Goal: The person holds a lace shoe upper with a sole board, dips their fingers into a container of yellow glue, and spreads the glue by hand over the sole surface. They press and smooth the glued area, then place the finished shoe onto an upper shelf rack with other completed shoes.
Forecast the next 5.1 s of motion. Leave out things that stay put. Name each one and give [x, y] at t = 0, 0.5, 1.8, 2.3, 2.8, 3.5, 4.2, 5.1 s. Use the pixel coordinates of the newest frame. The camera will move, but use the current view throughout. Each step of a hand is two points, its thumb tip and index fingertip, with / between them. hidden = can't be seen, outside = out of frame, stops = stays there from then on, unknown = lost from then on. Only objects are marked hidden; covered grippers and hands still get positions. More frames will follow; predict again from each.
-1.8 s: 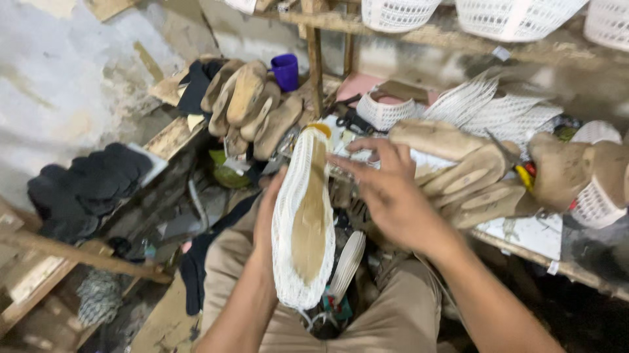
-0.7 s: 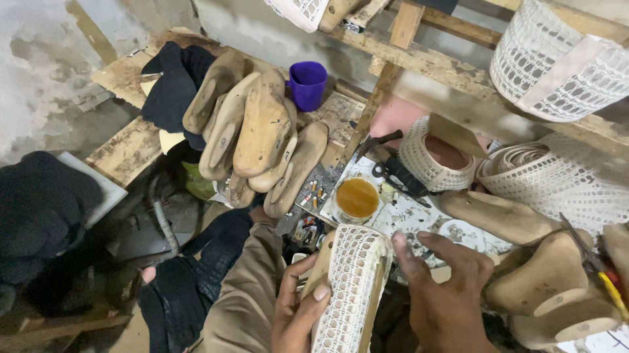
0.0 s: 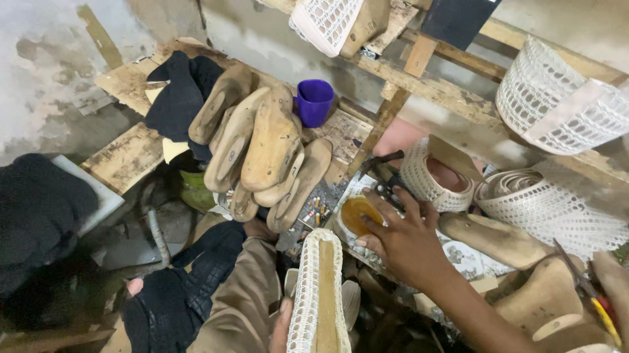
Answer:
white lace shoe on wooden last: [319, 309] [314, 298] [321, 283] [328, 270] [355, 262] [370, 245] [379, 250] [421, 295]
left hand: [289, 276]/[311, 269] [288, 278]/[308, 269] [302, 269]/[313, 257] [309, 255]/[316, 242] [333, 262]/[325, 227] [354, 245]/[331, 213] [357, 233]/[366, 214] [377, 249]/[388, 223]
right hand: [362, 245]/[366, 222] [370, 236]/[369, 223] [375, 235]/[371, 232] [417, 245]/[387, 234] [412, 258]/[407, 218] [420, 276]/[429, 268] [461, 302]/[465, 285] [475, 323]/[463, 267]

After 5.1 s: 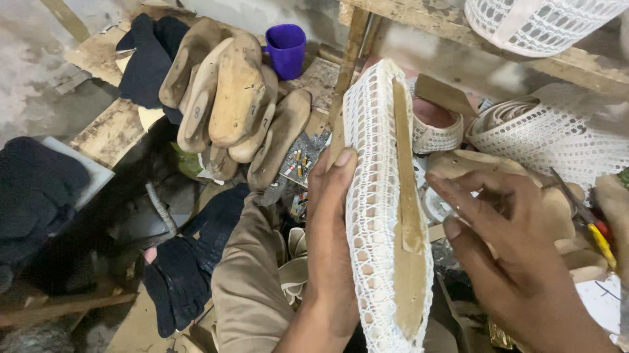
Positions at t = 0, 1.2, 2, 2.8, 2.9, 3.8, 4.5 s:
white lace shoe on wooden last: [386, 211] [330, 219] [300, 209] [321, 217] [323, 216] [332, 205] [338, 207]
left hand: [335, 168]/[353, 144] [286, 170]/[330, 149] [257, 191]/[288, 162] [290, 193]/[319, 176] [292, 192]/[307, 171] [304, 176]/[307, 160] [310, 169]/[307, 153]
right hand: [449, 236]/[433, 179] [425, 199]/[406, 148] [351, 184]/[350, 160] [416, 154]/[377, 182] [409, 177]/[380, 177] [375, 222]/[344, 180] [383, 203]/[348, 176]

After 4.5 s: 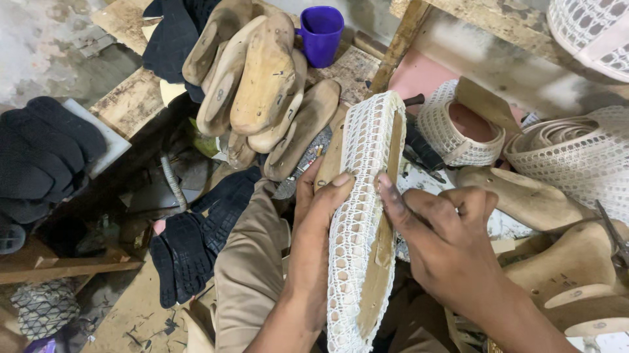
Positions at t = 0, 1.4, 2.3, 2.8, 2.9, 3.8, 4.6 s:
white lace shoe on wooden last: [364, 224] [346, 239] [334, 239] [321, 226] [317, 228] [347, 224] [350, 224]
left hand: [339, 180]/[335, 157] [332, 190]/[334, 171] [304, 194]/[344, 191] [286, 189]/[322, 179] [287, 193]/[310, 178] [321, 190]/[303, 163] [328, 199]/[306, 156]
right hand: [411, 223]/[379, 190] [402, 265]/[363, 240] [400, 256]/[350, 236] [369, 193]/[374, 171] [379, 189]/[381, 170] [400, 250]/[376, 195] [388, 291]/[356, 296]

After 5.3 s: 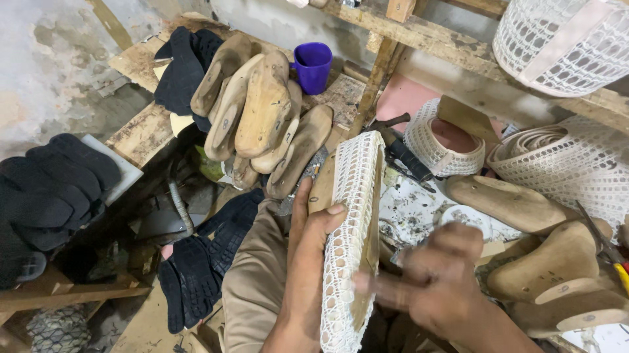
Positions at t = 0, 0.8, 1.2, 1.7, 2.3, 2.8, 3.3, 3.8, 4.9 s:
white lace shoe on wooden last: [351, 240] [330, 237] [310, 234] [324, 235] [359, 230] [366, 217] [355, 213] [360, 222] [358, 230]
left hand: [330, 218]/[316, 178] [307, 205]/[297, 185] [278, 201]/[302, 187] [297, 197]/[314, 182] [327, 198]/[326, 177] [343, 175]/[326, 159] [335, 171]/[307, 153] [339, 176]/[316, 162] [336, 186]/[338, 174]
right hand: [375, 295]/[354, 280] [366, 276]/[339, 268] [357, 209]/[362, 188] [409, 183]/[381, 201] [409, 271]/[381, 223] [408, 239]/[382, 194] [407, 253]/[372, 263] [402, 258]/[378, 263] [388, 286]/[379, 287]

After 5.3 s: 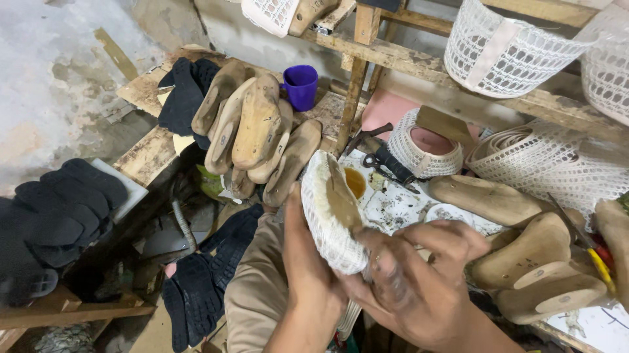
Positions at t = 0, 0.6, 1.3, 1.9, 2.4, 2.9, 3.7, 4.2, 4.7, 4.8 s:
white lace shoe on wooden last: [333, 213] [332, 212] [300, 220] [338, 227] [354, 236] [351, 235] [335, 224] [327, 244] [332, 240] [337, 238]
left hand: [294, 193]/[328, 177] [357, 262]/[315, 208] [321, 242]/[270, 200] [341, 251]/[316, 222] [353, 258]/[336, 231] [354, 266]/[334, 226] [354, 264]/[311, 201] [294, 212]/[292, 193] [320, 230]/[301, 195] [330, 233]/[308, 193]
right hand: [337, 266]/[373, 235] [319, 215]/[350, 115] [353, 197]/[359, 187] [395, 255]/[369, 218] [392, 248]/[363, 221] [373, 234]/[364, 232] [385, 221]/[356, 212] [363, 213]/[352, 184] [370, 175]/[353, 176] [374, 182]/[355, 182]

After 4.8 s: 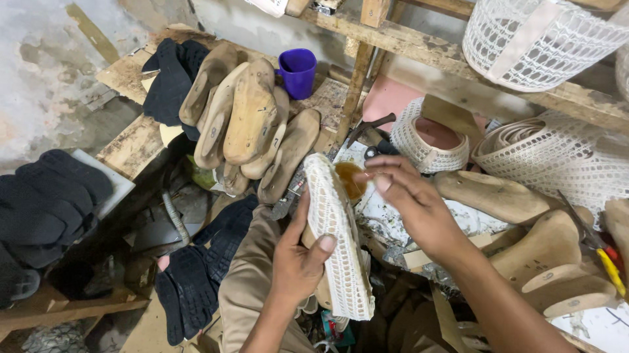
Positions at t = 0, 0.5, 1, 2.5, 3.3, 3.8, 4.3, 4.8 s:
white lace shoe on wooden last: [338, 240] [350, 243] [353, 252] [326, 260] [350, 260] [346, 259] [346, 261] [348, 264]
left hand: [331, 235]/[307, 191] [349, 241]/[324, 191] [341, 233]/[323, 189] [283, 218]/[313, 214] [326, 228]/[324, 197] [318, 221]/[317, 198] [317, 224]/[323, 203] [314, 227]/[341, 226]
right hand: [380, 182]/[359, 180] [396, 197]/[358, 159] [396, 203]/[351, 182] [365, 198]/[378, 198] [384, 207]/[346, 184] [388, 240]/[354, 229] [386, 241]/[353, 245] [395, 233]/[348, 233]

